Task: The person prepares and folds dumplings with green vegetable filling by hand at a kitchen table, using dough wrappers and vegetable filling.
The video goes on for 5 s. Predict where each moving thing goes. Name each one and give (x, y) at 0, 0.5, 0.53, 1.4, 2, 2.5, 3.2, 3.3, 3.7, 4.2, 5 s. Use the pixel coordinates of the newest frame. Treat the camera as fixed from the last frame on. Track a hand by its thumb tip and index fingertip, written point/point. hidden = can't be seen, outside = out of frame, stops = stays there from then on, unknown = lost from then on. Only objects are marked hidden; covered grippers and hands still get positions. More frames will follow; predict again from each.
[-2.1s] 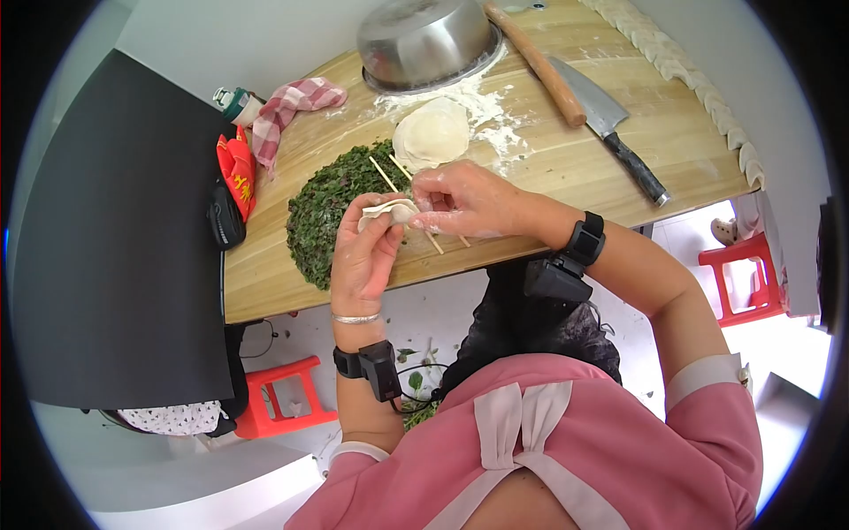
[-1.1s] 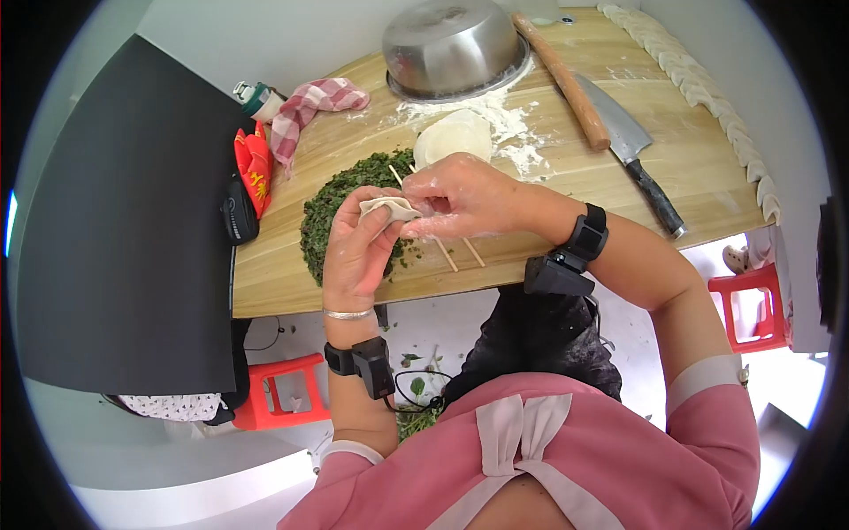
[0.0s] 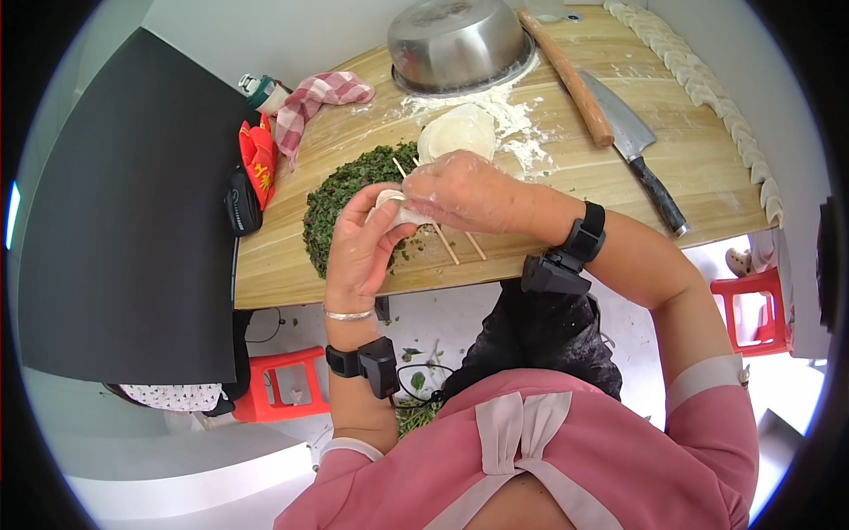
folded dumpling: (398, 209) (400, 218) (400, 218) (403, 218) (407, 212) (417, 192) (405, 213) (392, 218) (389, 232) (383, 225) (394, 230)
left hand: (389, 204)/(393, 191) (396, 205)/(402, 199) (396, 206)/(401, 198) (395, 205)/(396, 197) (415, 205)/(413, 189) (408, 194)/(418, 161) (407, 214)/(411, 195) (401, 220)/(399, 198) (405, 235)/(403, 211) (395, 227)/(392, 210) (409, 230)/(411, 220)
right hand: (409, 211)/(424, 199) (414, 216)/(425, 198) (414, 213)/(424, 197) (426, 210)/(423, 190) (418, 199)/(421, 185) (418, 197)/(425, 190) (436, 143)/(439, 144) (433, 163)/(437, 169) (427, 233)/(443, 214) (416, 227)/(433, 210) (420, 233)/(433, 209)

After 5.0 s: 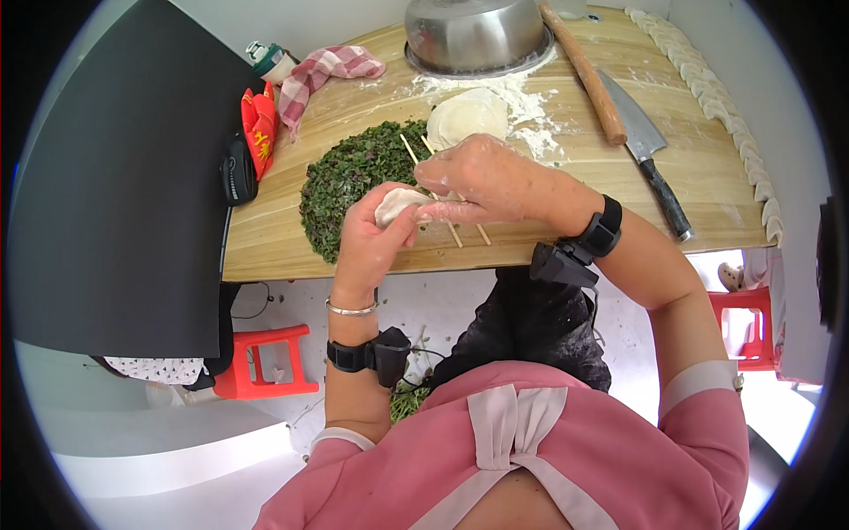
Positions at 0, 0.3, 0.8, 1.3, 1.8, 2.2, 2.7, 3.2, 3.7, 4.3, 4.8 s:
folded dumpling: (401, 205) (405, 200) (427, 209) (430, 206) (426, 206) (413, 202) (401, 199) (398, 199) (428, 212) (445, 230) (451, 235)
left hand: (416, 206)/(419, 196) (418, 205)/(416, 190) (428, 210)/(428, 195) (427, 201)/(433, 198) (426, 202)/(433, 201) (416, 196)/(426, 190) (403, 189)/(413, 182) (398, 188)/(405, 179) (431, 213)/(426, 190) (439, 211)/(444, 202) (443, 213)/(448, 204)
right hand: (429, 210)/(444, 186) (426, 198)/(438, 185) (423, 196)/(439, 187) (427, 190)/(441, 187) (429, 193)/(441, 192) (428, 181)/(443, 183) (427, 180)/(444, 182) (425, 174)/(441, 183) (426, 197)/(451, 191) (425, 187)/(450, 192) (432, 202)/(453, 193)

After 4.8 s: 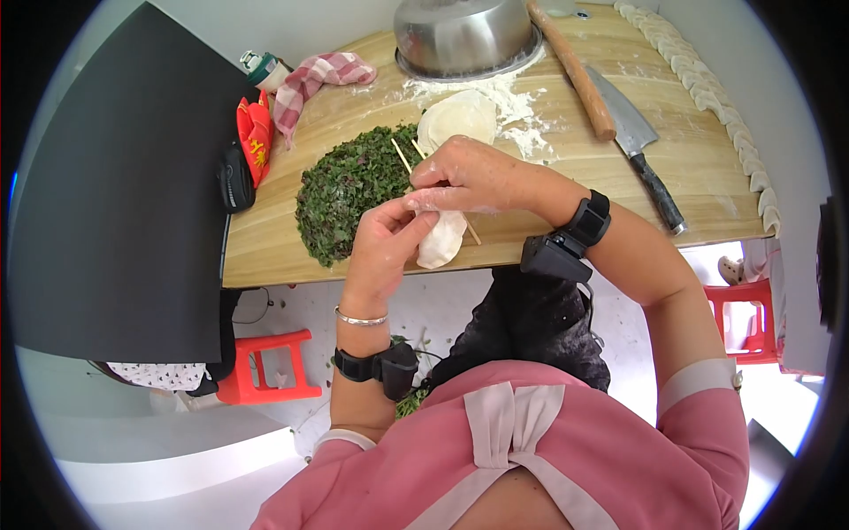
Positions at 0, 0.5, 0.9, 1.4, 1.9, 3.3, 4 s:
folded dumpling: (439, 236) (427, 219) (425, 217) (412, 211) (417, 206) (393, 181) (414, 170)
left hand: (430, 214)/(436, 205) (414, 204)/(421, 197) (423, 211)/(425, 200) (409, 204)/(410, 189) (400, 198)/(411, 188) (388, 192)/(381, 166) (395, 191)/(407, 204)
right hand: (419, 203)/(440, 194) (414, 186)/(433, 185) (416, 198)/(437, 191) (415, 194)/(430, 190) (414, 190)/(428, 192) (413, 186)/(407, 161) (419, 180)/(402, 161)

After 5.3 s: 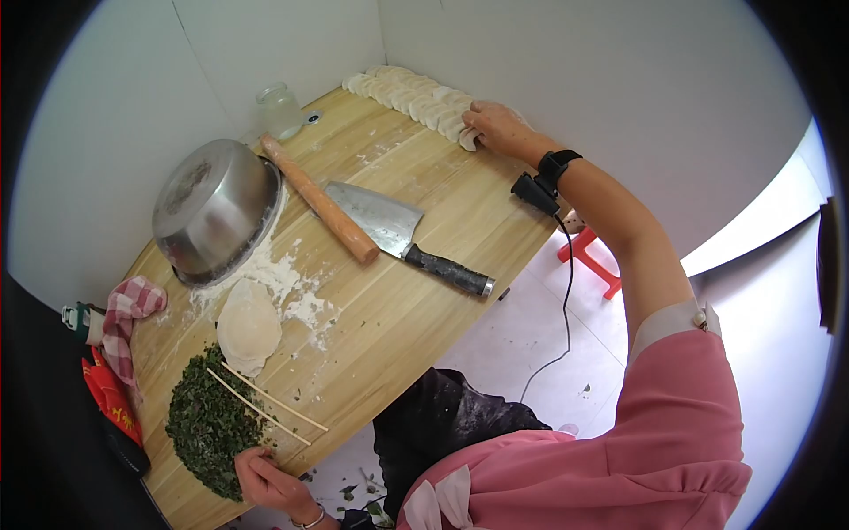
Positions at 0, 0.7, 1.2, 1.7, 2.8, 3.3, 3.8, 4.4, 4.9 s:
round dough wrapper: (251, 322) (251, 322) (251, 322) (248, 334) (236, 345) (251, 312) (250, 324) (258, 327) (259, 313)
left hand: (248, 456)/(263, 454) (252, 455)/(265, 457) (254, 449)/(262, 457) (254, 450)/(261, 459) (255, 449)/(263, 462) (256, 448)/(263, 460) (243, 408)/(240, 407) (244, 339)/(237, 342) (240, 345)/(233, 353)
right hand: (480, 132)/(474, 124) (476, 98)/(471, 83) (263, 318)/(269, 311) (241, 328)/(222, 331) (232, 353)/(230, 340) (241, 307)/(247, 298) (239, 318)/(238, 314) (244, 322)/(242, 316) (248, 310)/(249, 304)

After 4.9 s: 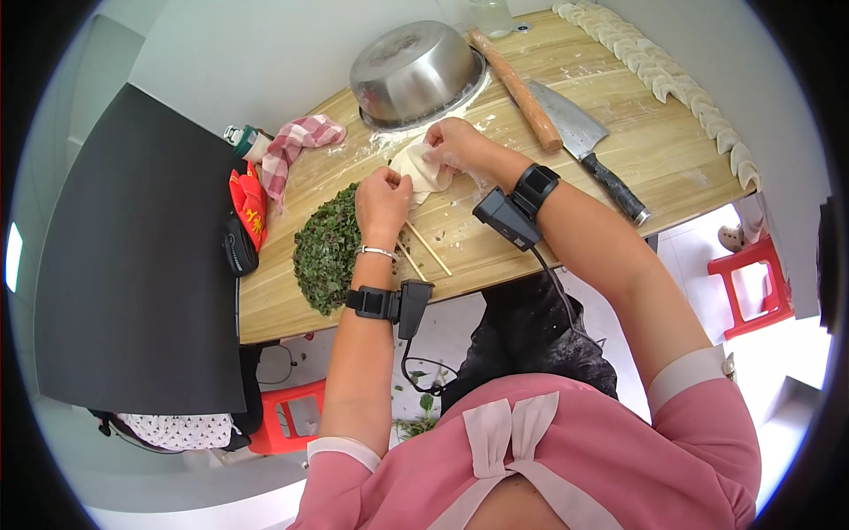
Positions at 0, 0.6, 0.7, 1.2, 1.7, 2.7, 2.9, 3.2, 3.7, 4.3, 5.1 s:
round dough wrapper: (435, 162) (446, 111) (434, 118) (382, 214) (312, 279) (338, 273) (340, 274) (336, 277) (341, 277) (348, 276) (365, 232)
pair of wooden chopsticks: (414, 241) (414, 241) (414, 241) (414, 241) (407, 235) (400, 164) (401, 183) (405, 182) (421, 146) (412, 175) (401, 178)
left hand: (407, 180)/(397, 186) (405, 168)/(397, 176) (380, 154)/(399, 159) (365, 212)/(381, 182) (289, 282)/(291, 260) (340, 290)/(333, 252) (337, 289)/(332, 254) (331, 288)/(326, 257) (323, 282)/(330, 257) (327, 281)/(337, 255) (334, 234)/(358, 208)
right hand: (426, 154)/(429, 150) (448, 85)/(448, 87) (430, 94)/(428, 98) (399, 152)/(406, 159) (410, 249)/(401, 248) (390, 166)/(386, 168) (394, 179)/(388, 178) (388, 189)/(382, 187) (406, 134)/(404, 146) (400, 163)/(397, 174) (395, 152)/(389, 165)

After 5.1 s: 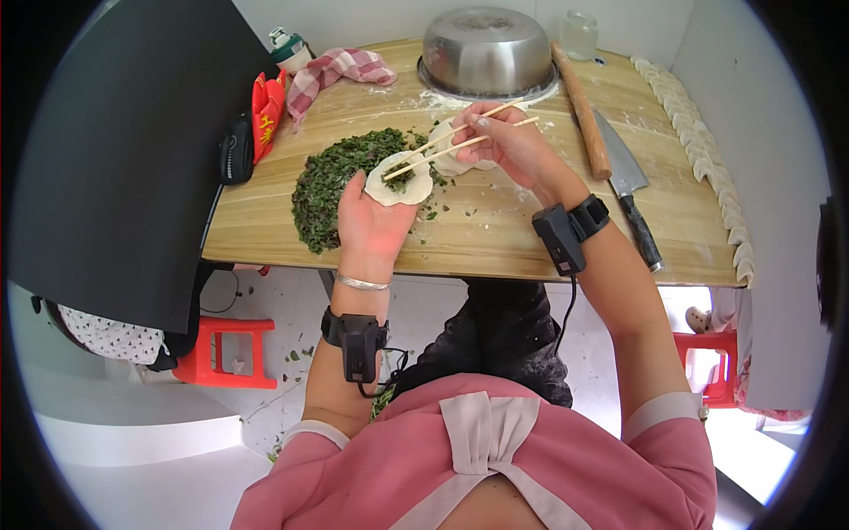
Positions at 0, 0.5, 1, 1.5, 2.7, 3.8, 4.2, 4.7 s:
round dough wrapper: (399, 179) (340, 196) (346, 201) (382, 201) (314, 189) (394, 191) stops
pair of wooden chopsticks: (459, 140) (462, 151) (468, 141) (461, 142) (431, 192) (423, 199) stops
left hand: (365, 169)/(398, 152) (305, 195)/(331, 169) (309, 198)/(336, 174) (343, 190)/(378, 168) (291, 192)/(307, 163) (406, 203)/(403, 169) (406, 198)/(398, 178) (401, 194)/(394, 177)
right hand: (470, 114)/(457, 122) (464, 128)/(455, 135) (470, 122)/(458, 132) (464, 120)/(449, 130) (438, 203)/(424, 194) (421, 186)/(424, 176) stops

